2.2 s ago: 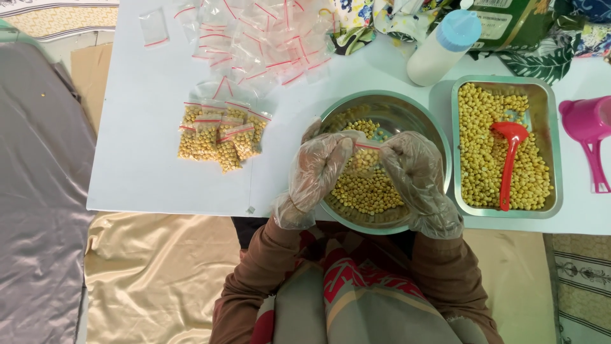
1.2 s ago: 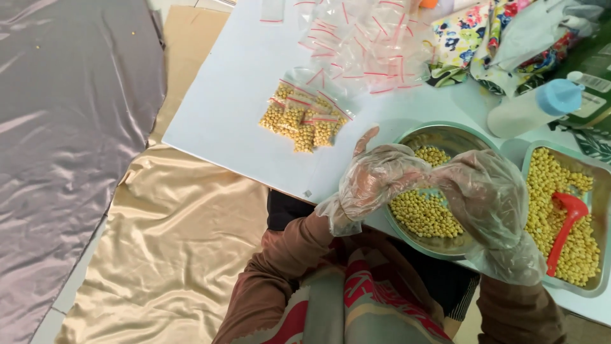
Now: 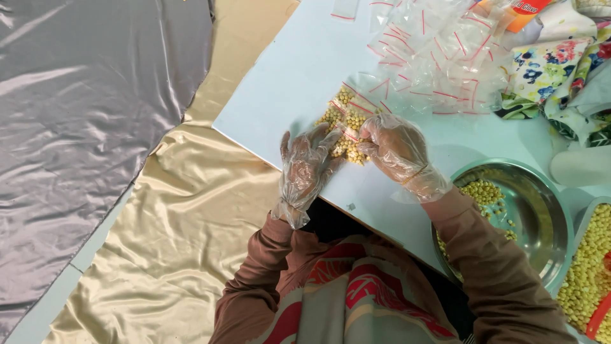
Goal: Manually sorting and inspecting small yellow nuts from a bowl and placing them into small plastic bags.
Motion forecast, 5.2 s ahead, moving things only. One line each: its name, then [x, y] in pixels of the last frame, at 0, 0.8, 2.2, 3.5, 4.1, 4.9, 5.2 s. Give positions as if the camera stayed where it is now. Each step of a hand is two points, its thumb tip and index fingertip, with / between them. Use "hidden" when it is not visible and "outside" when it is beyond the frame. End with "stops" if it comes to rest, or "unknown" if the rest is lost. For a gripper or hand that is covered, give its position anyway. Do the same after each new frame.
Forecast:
small zip bag of yellow nuts: [349, 146] [340, 144] [358, 157] stops
small clear zip bag with red seal: hidden [456, 77] [520, 221] [500, 220] [499, 225] [497, 230] [491, 229]
left hand: [345, 162]/[339, 133] [385, 156]/[387, 128] [531, 230]/[522, 173] [521, 243]/[518, 205] [520, 248]/[513, 210] [502, 248]/[514, 220] [500, 247]/[512, 220]
right hand: [358, 148]/[364, 133] [437, 86]/[446, 85] [539, 216]/[539, 206] [436, 249]/[448, 206] [465, 250]/[471, 225] [513, 238]/[511, 220] [508, 242]/[508, 221]

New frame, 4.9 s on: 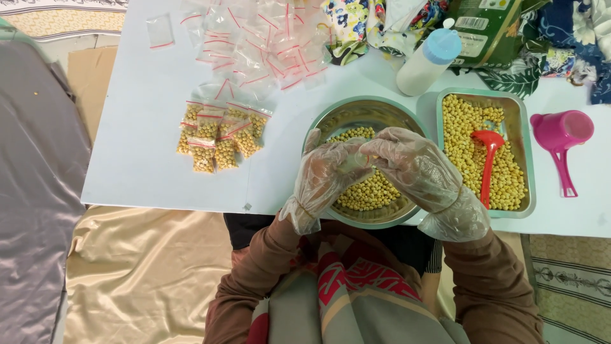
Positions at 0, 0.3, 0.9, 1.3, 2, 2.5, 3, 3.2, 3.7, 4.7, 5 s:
left hand: [370, 175]/[366, 146] [369, 175]/[366, 148] [370, 174]/[364, 149] [370, 175]/[364, 149] [370, 175]/[369, 147] [378, 172]/[363, 145] [377, 168]/[366, 142] [370, 175]/[364, 147] [376, 175]/[367, 153] [374, 164]/[358, 136] [375, 170]/[363, 146]
right hand: [373, 162]/[363, 148] [369, 168]/[358, 150] [380, 192]/[380, 173] [394, 163]/[390, 164] [367, 166]/[359, 154] [374, 204]/[376, 176] [376, 190]/[369, 180] [383, 174]/[380, 171] [362, 164]/[359, 151] [365, 165]/[361, 160] [371, 165]/[377, 150]

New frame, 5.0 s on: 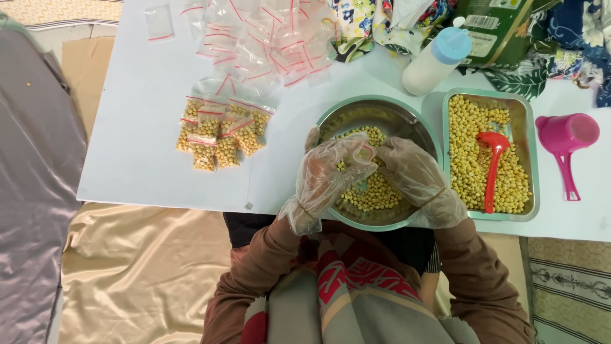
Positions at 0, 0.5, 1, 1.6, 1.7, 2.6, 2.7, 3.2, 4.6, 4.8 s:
left hand: [377, 166]/[365, 142] [376, 163]/[366, 143] [364, 152]/[358, 132] [374, 167]/[368, 145] [368, 171]/[367, 145] [373, 161]/[363, 137] [376, 165]/[365, 138] [375, 160]/[367, 137] [369, 173]/[367, 146] [370, 172]/[367, 149]
right hand: [371, 161]/[377, 146] [378, 143]/[383, 159] [372, 163]/[363, 151] [382, 183]/[381, 169] [382, 177]/[382, 168] [368, 148]/[366, 125] [349, 158]/[348, 136] [389, 205]/[392, 181] [372, 148]/[375, 139] [373, 157]/[372, 132]

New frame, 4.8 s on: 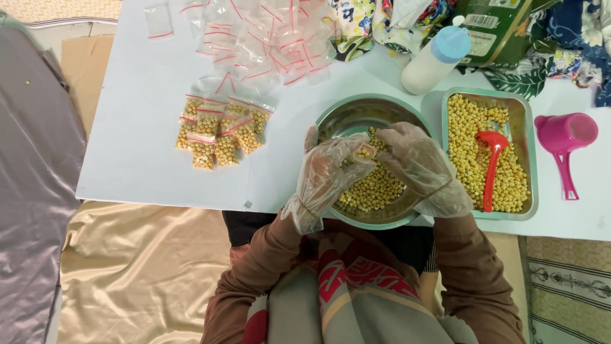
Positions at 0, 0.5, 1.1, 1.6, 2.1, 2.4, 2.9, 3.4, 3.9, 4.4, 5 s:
left hand: [370, 171]/[367, 149] [372, 171]/[368, 143] [367, 169]/[367, 145] [367, 167]/[368, 132] [367, 170]/[365, 144] [368, 173]/[366, 146] [368, 173]/[369, 146] [367, 171]/[368, 147] [381, 171]/[367, 125] [370, 171]/[369, 146] [367, 166]/[369, 140]
right hand: [373, 156]/[373, 132] [382, 162]/[382, 157] [372, 166]/[364, 155] [380, 181]/[380, 163] [373, 166]/[378, 160] [384, 196]/[386, 173] [376, 191]/[378, 183] [372, 165]/[369, 154] [374, 163]/[374, 146] [382, 151]/[381, 152] [363, 158]/[365, 150]

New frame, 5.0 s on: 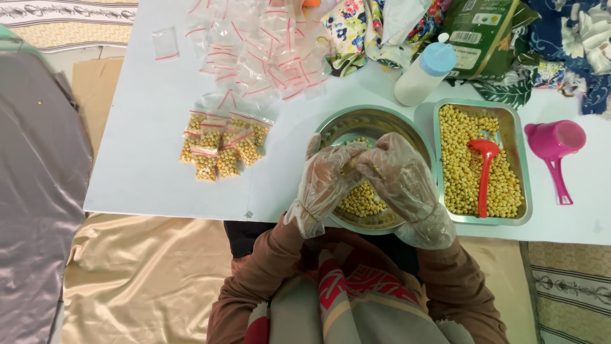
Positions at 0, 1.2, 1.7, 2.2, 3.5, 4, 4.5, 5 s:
small clear zip bag with red seal: [355, 166] [371, 151] [365, 154] [367, 159] [356, 159] stops
left hand: [364, 175]/[365, 150] [376, 147]/[369, 138] [363, 142]/[360, 135] [370, 151]/[367, 143] [374, 162]/[367, 146] [375, 173]/[369, 150] stops
right hand: [359, 167]/[361, 160] [383, 154]/[375, 138] [363, 159]/[374, 144] [378, 152]/[389, 157] [364, 158]/[367, 137] [358, 170]/[364, 144] [354, 172]/[365, 142] [354, 170]/[366, 154]

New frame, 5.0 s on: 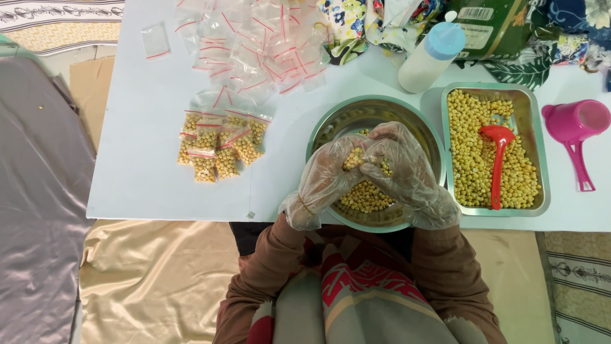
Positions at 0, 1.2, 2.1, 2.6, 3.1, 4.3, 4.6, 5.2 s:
small clear zip bag with red seal: [355, 157] [355, 151] [363, 157] [363, 160] [361, 163] [361, 164] stops
left hand: [371, 165]/[370, 144] [373, 155]/[363, 141] [361, 149]/[361, 146] [367, 156]/[365, 150] [363, 155]/[365, 151] [361, 154]/[360, 150] [359, 153]/[361, 150] [362, 161]/[362, 158]
right hand: [352, 165]/[365, 147] [370, 145]/[375, 147] [371, 154]/[376, 147] [372, 148]/[372, 153] [366, 155]/[369, 154] [365, 150]/[370, 150] [365, 158]/[373, 155] [362, 162]/[365, 159]

